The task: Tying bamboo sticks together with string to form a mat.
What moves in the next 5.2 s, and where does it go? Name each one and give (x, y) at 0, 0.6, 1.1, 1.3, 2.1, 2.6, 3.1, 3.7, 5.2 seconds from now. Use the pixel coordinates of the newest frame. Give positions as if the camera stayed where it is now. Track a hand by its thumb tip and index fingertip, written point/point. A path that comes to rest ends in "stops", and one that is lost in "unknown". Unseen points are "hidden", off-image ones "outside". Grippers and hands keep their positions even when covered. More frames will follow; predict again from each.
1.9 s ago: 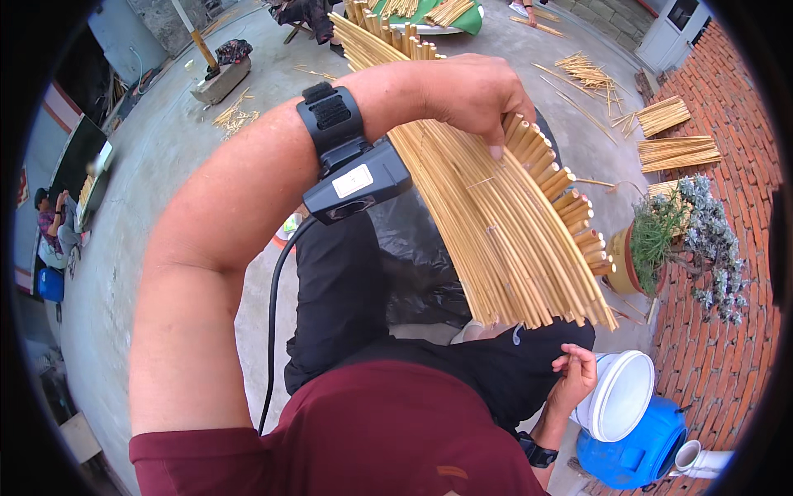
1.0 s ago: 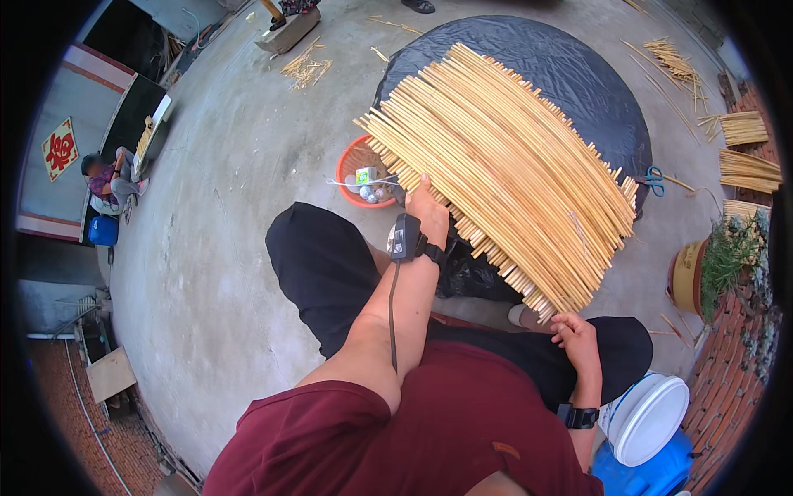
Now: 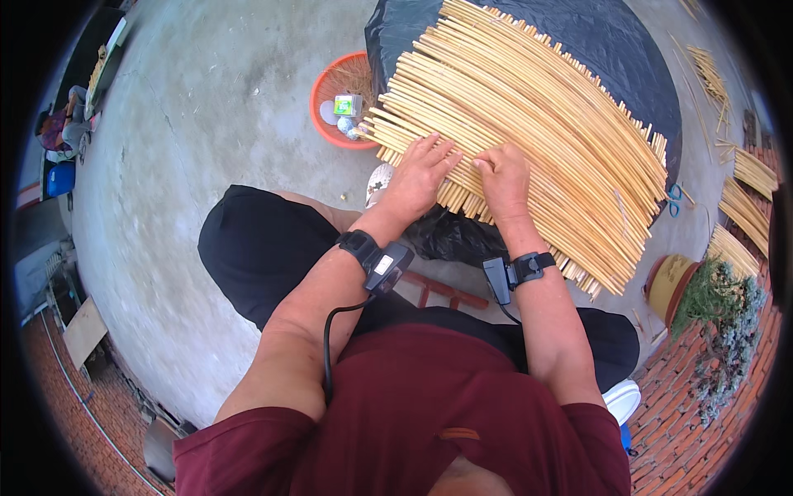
white string with needle: hidden (504, 95) (602, 132) (582, 143) (467, 203) (478, 177) (475, 171) (478, 185) (563, 181)
left hand: (437, 170)/(460, 150) (459, 182)/(469, 160) (459, 180)/(471, 150) (420, 155)/(379, 122) (432, 154)/(431, 159) (464, 153)/(454, 145) (455, 146)/(452, 143) (426, 150)/(425, 135) (427, 147)/(434, 141)
right hand: (476, 162)/(481, 159) (544, 42)/(541, 50) (718, 70)/(714, 63) (567, 110)/(569, 111) (482, 143)/(492, 155) (506, 132)/(502, 144) (490, 129)/(488, 146) (509, 137)/(498, 144) (505, 165)/(505, 166)

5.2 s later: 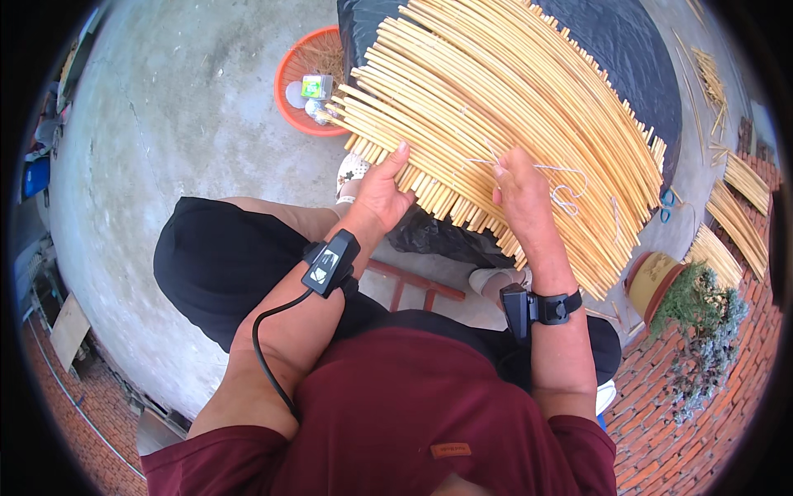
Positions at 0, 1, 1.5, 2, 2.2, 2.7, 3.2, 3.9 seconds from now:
white string with needle: (560, 190) (557, 185) (554, 187) (559, 183) (563, 178) (528, 207) stops
right hand: (496, 165)/(495, 166) (489, 177)/(481, 156) (486, 177)/(474, 158) (489, 178)/(474, 160) (490, 173)/(476, 160) (488, 164)/(475, 159) (492, 171)/(474, 160) (482, 153)/(487, 159)

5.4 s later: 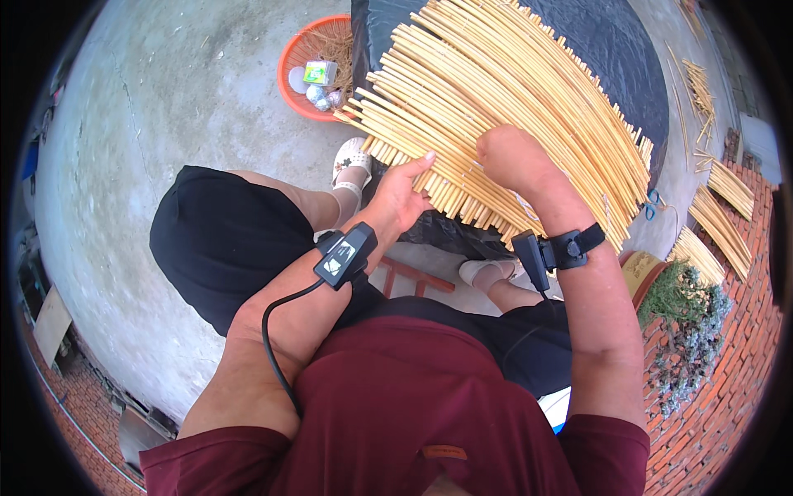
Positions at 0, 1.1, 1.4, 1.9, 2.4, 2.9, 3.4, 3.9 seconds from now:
bamboo stick mat: (506, 114) hidden (735, 330) (532, 172) (537, 186) (637, 258) (582, 324) (564, 296)
white string with needle: (525, 208) hidden hidden hidden hidden (568, 298) hidden hidden
right hand: (493, 153)/(489, 157) (537, 276)/(701, 278) (680, 342)/(713, 250) (544, 288)/(537, 272) (525, 290)/(519, 271) (592, 304)/(606, 270) (628, 401)/(631, 395) (574, 322)/(577, 308)

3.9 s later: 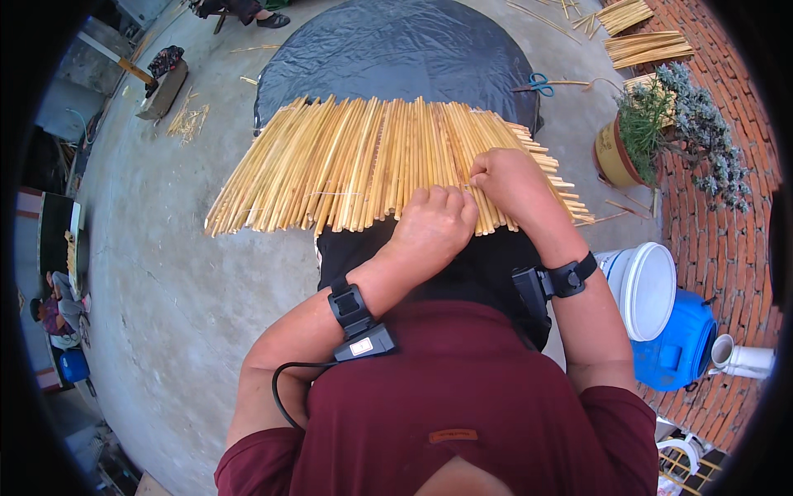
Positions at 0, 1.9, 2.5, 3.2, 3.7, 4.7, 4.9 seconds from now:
bamboo stick mat: (394, 155) hidden (361, 157) (361, 157) (360, 158) (356, 163) (356, 163)
white string with needle: hidden hidden (466, 222) (498, 210) (482, 201) (440, 190) (448, 196)

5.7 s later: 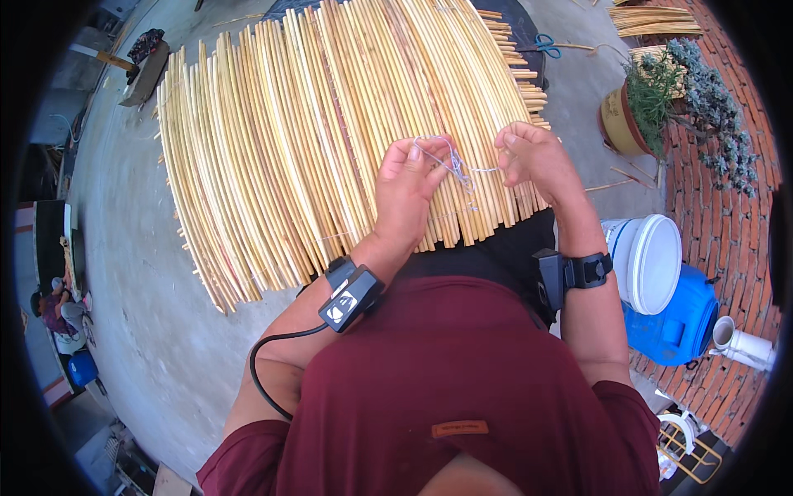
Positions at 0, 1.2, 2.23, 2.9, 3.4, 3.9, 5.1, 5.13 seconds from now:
bamboo stick mat: (347, 130) (347, 130) (347, 130) (347, 130) (347, 130) (358, 132) hidden outside
white string with needle: (456, 167) (456, 151) (453, 147) (446, 141) (440, 168) (464, 145) (73, 192) (94, 208)
left hand: (421, 146)/(427, 139) (436, 154)/(413, 118) (438, 152)/(418, 117) (437, 148)/(415, 118) (433, 194)/(419, 151) (402, 203)/(412, 161) (135, 12)/(111, 23) (163, 8)/(135, 16)
right hand: (509, 135)/(504, 139) (491, 184)/(478, 179) (494, 178)/(484, 171) (481, 165)/(481, 165) (477, 166)/(474, 160) (605, 176)/(609, 151) (442, 175)/(429, 126) (457, 171)/(435, 121)

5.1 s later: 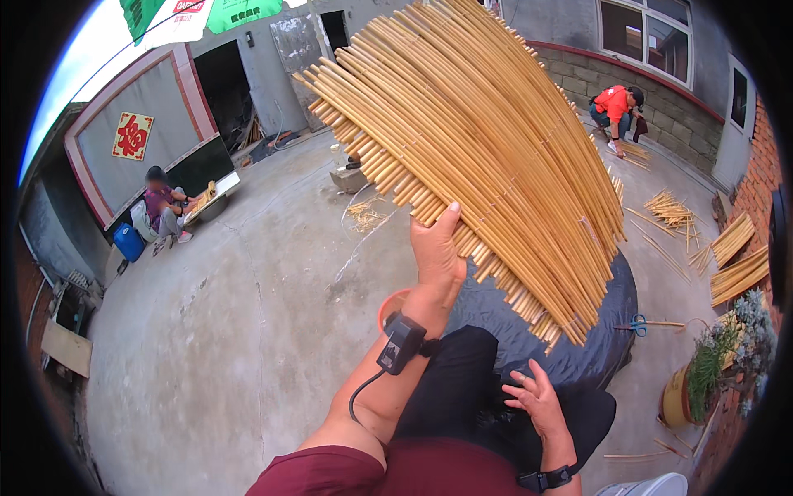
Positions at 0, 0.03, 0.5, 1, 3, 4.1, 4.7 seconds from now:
bamboo stick mat: (483, 155) (491, 164) (510, 333) (511, 344) (516, 360) (523, 358) (565, 287)
white string with needle: (359, 236) (359, 255) (431, 352) (437, 378) (512, 412) (517, 397) (536, 311)
left hand: (454, 201)/(436, 182) (465, 214)/(447, 194) (497, 343)/(481, 327) (433, 350)/(454, 323) (471, 396)/(495, 380) (478, 373)/(504, 358) (529, 273)/(531, 260)
right hand: (523, 387)/(531, 360) (533, 387)/(536, 359) (600, 400)/(599, 392) (624, 409)/(620, 403) (534, 400)/(529, 388) (534, 380)/(530, 365) (538, 299)/(531, 292)

